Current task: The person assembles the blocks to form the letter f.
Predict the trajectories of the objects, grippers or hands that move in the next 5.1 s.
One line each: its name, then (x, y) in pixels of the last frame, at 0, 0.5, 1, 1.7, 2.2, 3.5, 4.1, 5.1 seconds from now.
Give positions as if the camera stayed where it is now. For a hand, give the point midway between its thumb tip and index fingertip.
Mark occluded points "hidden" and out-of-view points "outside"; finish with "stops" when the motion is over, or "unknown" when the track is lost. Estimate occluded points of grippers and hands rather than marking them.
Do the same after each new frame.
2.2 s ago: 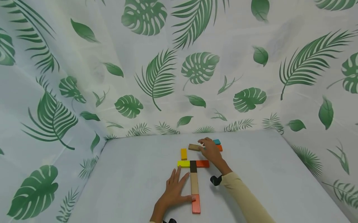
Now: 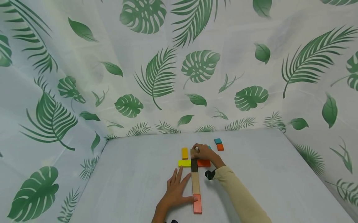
small orange square block: (220, 147) (220, 147) (220, 147) (220, 147) (220, 147) (230, 147) (227, 147) (227, 147)
right hand: (198, 153) (198, 154) (198, 154) (198, 154) (198, 154) (220, 142) (192, 149) (193, 146)

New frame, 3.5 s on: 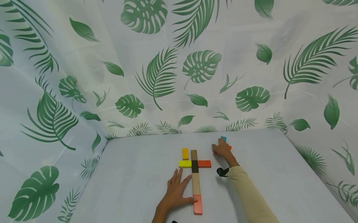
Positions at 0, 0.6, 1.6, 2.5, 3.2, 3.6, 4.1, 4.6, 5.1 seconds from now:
golden yellow rectangular block: (185, 154) (185, 154) (188, 147) (192, 145) (196, 144) stops
right hand: (221, 142) (193, 150) (194, 146) (195, 145) (200, 144) stops

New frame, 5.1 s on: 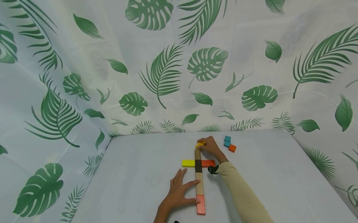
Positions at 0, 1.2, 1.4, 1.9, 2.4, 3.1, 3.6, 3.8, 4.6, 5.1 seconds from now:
small teal square block: (227, 144) (227, 144) (227, 144) (227, 144) (227, 144) (227, 144) (226, 143) (223, 143) (214, 147) (214, 143)
right hand: (204, 144) (204, 144) (204, 143) (205, 143) (208, 141) (227, 139) (233, 144) (230, 145) (217, 147) (218, 143)

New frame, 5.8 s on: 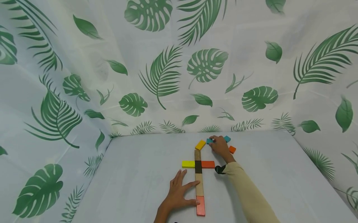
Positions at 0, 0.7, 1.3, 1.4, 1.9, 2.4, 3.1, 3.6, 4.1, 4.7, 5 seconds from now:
small orange square block: (233, 149) (233, 149) (233, 149) (233, 149) (233, 149) (233, 149) (231, 149) (222, 149) (218, 144) (215, 140) (214, 140)
right hand: (215, 141) (214, 140) (214, 139) (214, 139) (214, 139) (217, 138) (234, 148) (226, 149) (225, 143) (222, 140) (221, 140)

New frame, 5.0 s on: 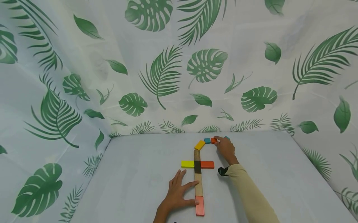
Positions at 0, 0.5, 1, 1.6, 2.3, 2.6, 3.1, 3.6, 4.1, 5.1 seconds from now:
small teal square block: (227, 138) (227, 138) (227, 138) (227, 138) (226, 138) (225, 140) (226, 143) (222, 142) stops
right hand: (220, 141) (220, 140) (220, 141) (220, 140) (231, 137) (229, 140) (232, 143) (228, 142) stops

